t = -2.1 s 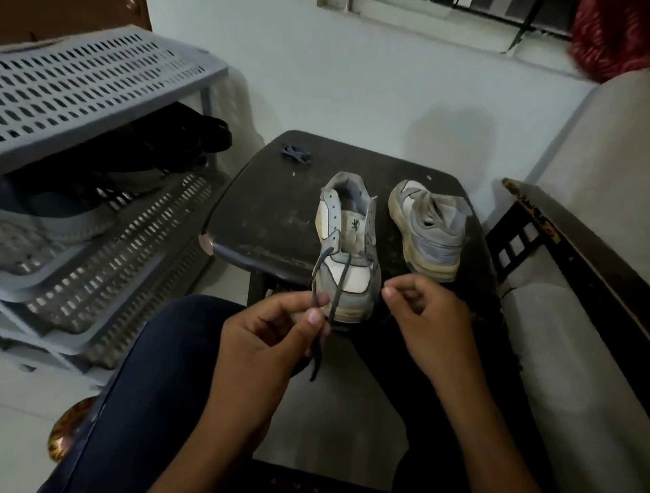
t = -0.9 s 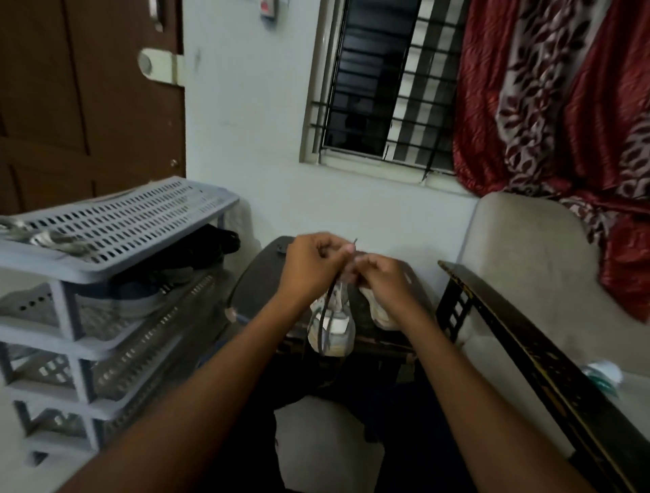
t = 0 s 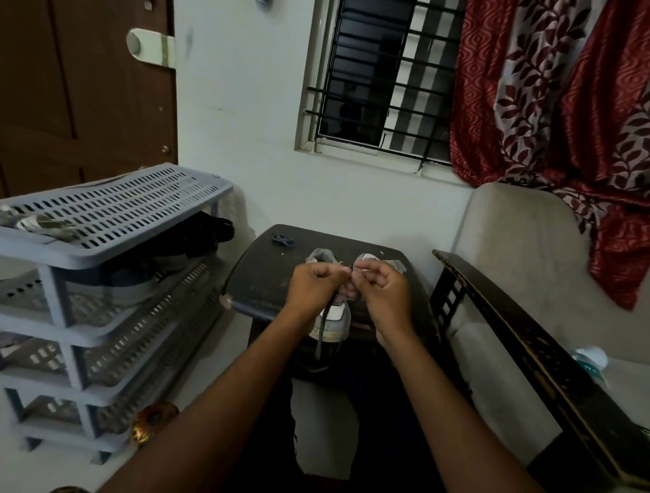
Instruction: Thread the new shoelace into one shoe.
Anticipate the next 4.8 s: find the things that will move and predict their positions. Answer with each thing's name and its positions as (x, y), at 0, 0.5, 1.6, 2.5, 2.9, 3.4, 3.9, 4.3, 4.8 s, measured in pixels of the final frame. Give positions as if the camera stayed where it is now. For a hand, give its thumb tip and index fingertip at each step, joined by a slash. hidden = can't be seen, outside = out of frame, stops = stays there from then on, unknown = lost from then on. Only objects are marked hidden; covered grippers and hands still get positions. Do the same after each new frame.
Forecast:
grey and white sneaker: (331, 309) (331, 309) (324, 301) (326, 302) (325, 294) stops
long grey shoelace: (325, 317) (326, 307) (342, 261) (340, 257) (341, 261) (331, 270) (330, 279) (324, 240) (326, 225)
left hand: (346, 272)/(354, 278) (346, 270)/(349, 279) (356, 222)/(361, 230) (373, 188)/(379, 200) (367, 203)/(374, 213) (355, 208)/(361, 218) (353, 223)/(357, 231) (329, 189)/(336, 196) (319, 179)/(326, 187)
right hand: (355, 275)/(354, 266) (354, 271)/(353, 265) (329, 312)/(338, 293) (328, 314)/(344, 303) (341, 317)/(345, 325) (336, 305)/(333, 309) (316, 326)/(311, 333) (336, 228)/(329, 231) (335, 215)/(334, 207)

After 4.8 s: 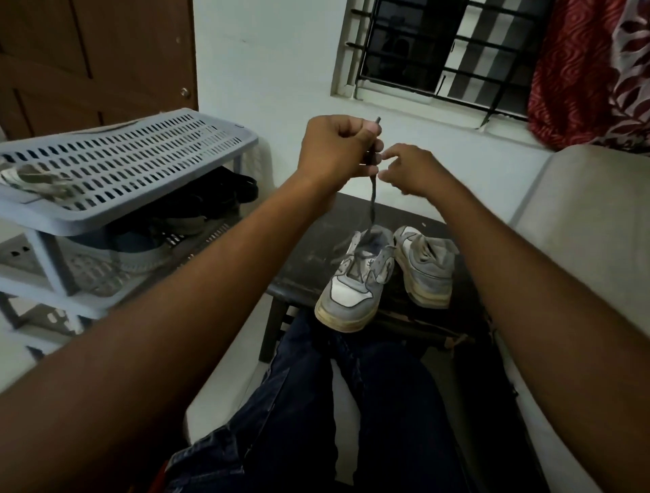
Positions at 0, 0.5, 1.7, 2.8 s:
long grey shoelace: (373, 198) (365, 272) (372, 242) (333, 276)
left hand: (368, 131)/(378, 143) (351, 268)/(356, 272) (375, 204)/(382, 207) (346, 204)/(350, 210)
right hand: (381, 182)/(380, 170) (368, 292)/(380, 301) (422, 246)/(420, 225) (340, 298)/(342, 295)

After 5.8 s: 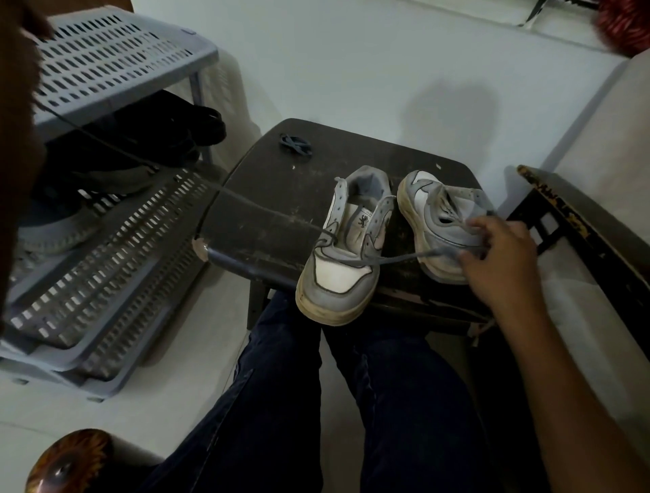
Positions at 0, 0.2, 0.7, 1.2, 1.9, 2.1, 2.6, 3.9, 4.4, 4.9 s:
grey and white sneaker: (347, 247) (347, 247) (349, 249) (345, 245) (360, 236) stops
long grey shoelace: hidden hidden (265, 271) (266, 270) (267, 264) (342, 284) (354, 266) (410, 264) (397, 264) (398, 269)

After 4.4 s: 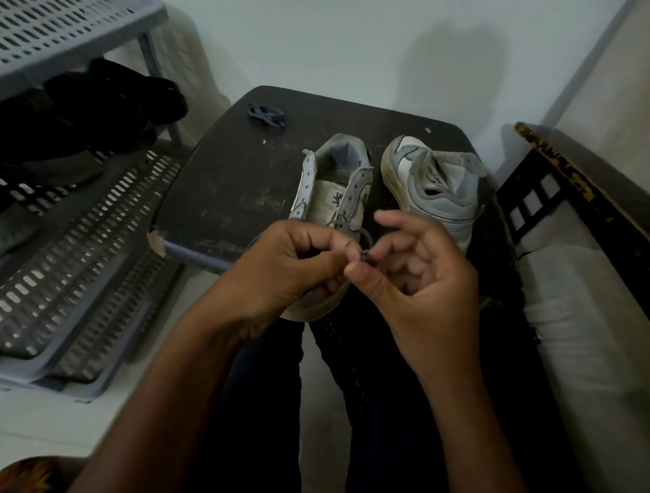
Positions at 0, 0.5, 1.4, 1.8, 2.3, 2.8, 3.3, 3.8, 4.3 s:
grey and white sneaker: (330, 213) (330, 213) (314, 227) (302, 204) (314, 211) (312, 206) (315, 204) (314, 209) (310, 207)
long grey shoelace: (365, 251) (366, 257) (318, 217) (321, 223) (340, 226) (321, 171) outside hidden hidden
left hand: (361, 261)/(361, 274) (363, 258)/(373, 276) (346, 342)/(347, 295) (300, 281)/(291, 218) (310, 286)/(298, 251) (310, 288)/(308, 280) (318, 284)/(315, 260) (320, 274)/(316, 291) (321, 258)/(319, 232)
right hand: (351, 261)/(361, 238) (369, 244)/(371, 250) (306, 60)/(285, 97) (336, 218)/(351, 197) (343, 187)/(358, 197) outside/(261, 28) unknown

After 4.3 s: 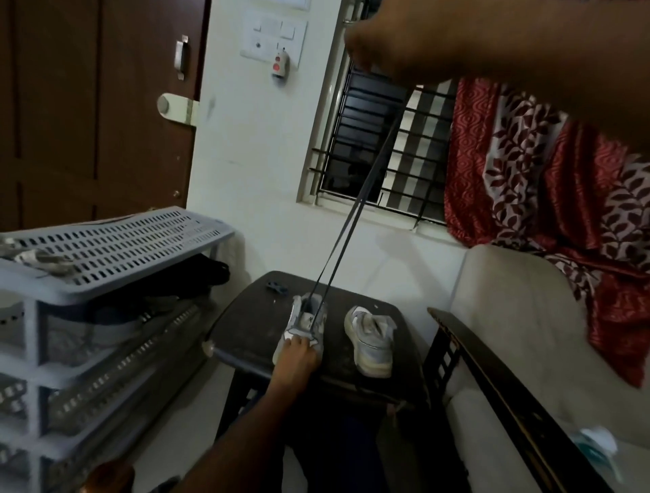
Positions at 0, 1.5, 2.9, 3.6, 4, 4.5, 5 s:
grey and white sneaker: (304, 329) (301, 344) stops
long grey shoelace: (355, 211) (390, 305) outside (330, 353) (326, 425) (320, 345) (336, 310)
left hand: (306, 356)/(306, 345) (278, 273)/(287, 285) (306, 395)/(314, 391) (215, 330)/(224, 323) (313, 346)/(321, 349) (321, 290)/(335, 292) (334, 215)/(396, 211)
right hand: (395, 64)/(374, 66) (431, 277)/(446, 288) (307, 363)/(311, 378) (400, 360)/(394, 372) (323, 350)/(312, 371) (370, 306)/(343, 305) (421, 236)/(384, 206)

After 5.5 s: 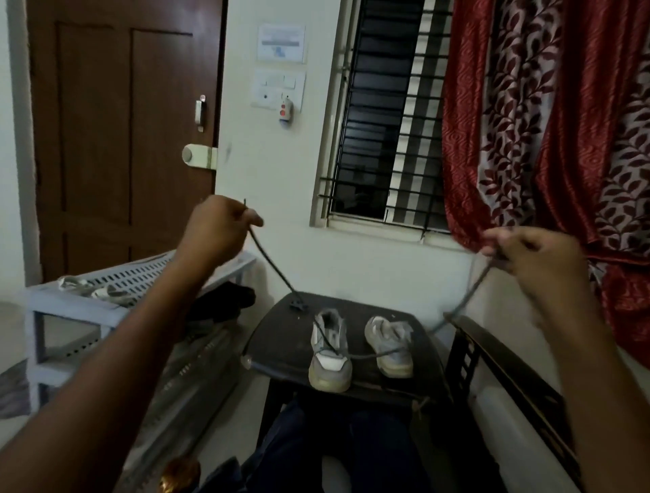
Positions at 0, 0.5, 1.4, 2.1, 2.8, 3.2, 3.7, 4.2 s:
long grey shoelace: (347, 355) (337, 354) (361, 371) (356, 372) (357, 376) (355, 371) (320, 315) (328, 337)
left hand: (260, 219)/(271, 232) (311, 336)/(308, 347) (332, 338)/(335, 337) (333, 340)/(335, 337) (326, 337)/(328, 333) (328, 349)/(322, 337) stops
right hand: (482, 238)/(466, 237) (362, 350)/(360, 352) (343, 349)/(333, 328) (345, 347)/(341, 347) (332, 339)/(329, 332) (330, 349)/(334, 343) (303, 283)/(300, 290) (312, 321)/(321, 329)

